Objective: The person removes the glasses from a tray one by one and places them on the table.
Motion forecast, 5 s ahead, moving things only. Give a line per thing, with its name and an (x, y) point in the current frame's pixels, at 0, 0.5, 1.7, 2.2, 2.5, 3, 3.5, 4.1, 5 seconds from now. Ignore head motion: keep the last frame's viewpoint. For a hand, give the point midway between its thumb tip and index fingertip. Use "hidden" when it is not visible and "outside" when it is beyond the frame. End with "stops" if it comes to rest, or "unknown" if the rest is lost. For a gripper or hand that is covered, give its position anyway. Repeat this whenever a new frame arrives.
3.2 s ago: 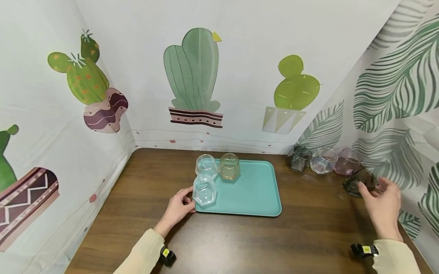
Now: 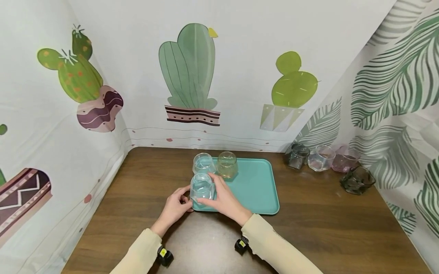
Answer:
clear faceted glass: (202, 188) (204, 190) (232, 190) (254, 186) (272, 184) (296, 180) (318, 179) (330, 178) (332, 179)
right hand: (203, 186) (205, 187) (234, 186) (258, 183) (277, 182) (302, 178) (325, 176) (338, 175) (342, 176)

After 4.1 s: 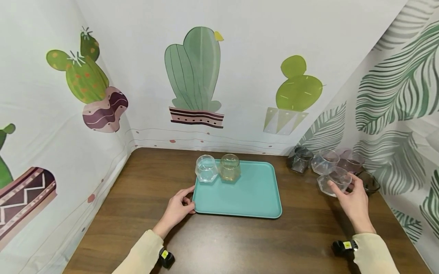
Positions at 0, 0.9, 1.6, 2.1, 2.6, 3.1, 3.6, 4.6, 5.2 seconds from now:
right hand: (342, 179) (346, 181) (347, 181) (318, 180) (289, 179) (268, 177) (245, 172) (231, 163) (234, 166)

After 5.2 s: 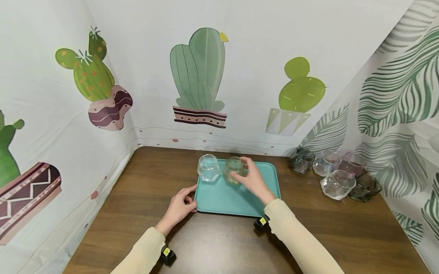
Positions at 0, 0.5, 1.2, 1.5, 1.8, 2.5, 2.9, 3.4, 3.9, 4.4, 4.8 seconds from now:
amber faceted glass: (235, 170) (246, 175) (265, 178) (277, 179) (290, 179) (308, 181) stops
right hand: (236, 166) (247, 171) (270, 174) (283, 175) (296, 175) (313, 177) (316, 179) (317, 179) (319, 179) (325, 178) (311, 176)

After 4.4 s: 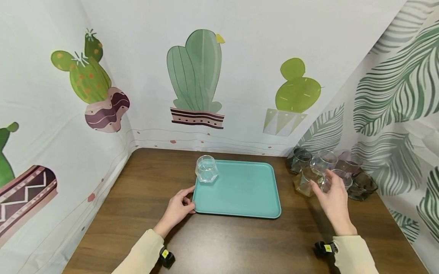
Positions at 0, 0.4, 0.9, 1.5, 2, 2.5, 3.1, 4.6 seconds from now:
clear faceted glass: (206, 169) (206, 169) (206, 169) (206, 169) (206, 169) (206, 169) (207, 169) (228, 180)
right hand: (321, 177) (308, 176) (276, 174) (244, 172) (226, 168) (213, 166) (208, 165) (228, 176)

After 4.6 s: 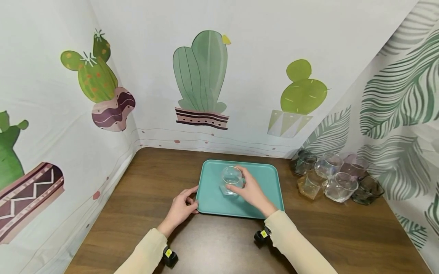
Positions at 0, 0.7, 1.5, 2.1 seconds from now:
clear faceted glass: (232, 181) (251, 185) (283, 192) (310, 204)
right hand: (231, 177) (252, 181) (287, 189) (315, 200)

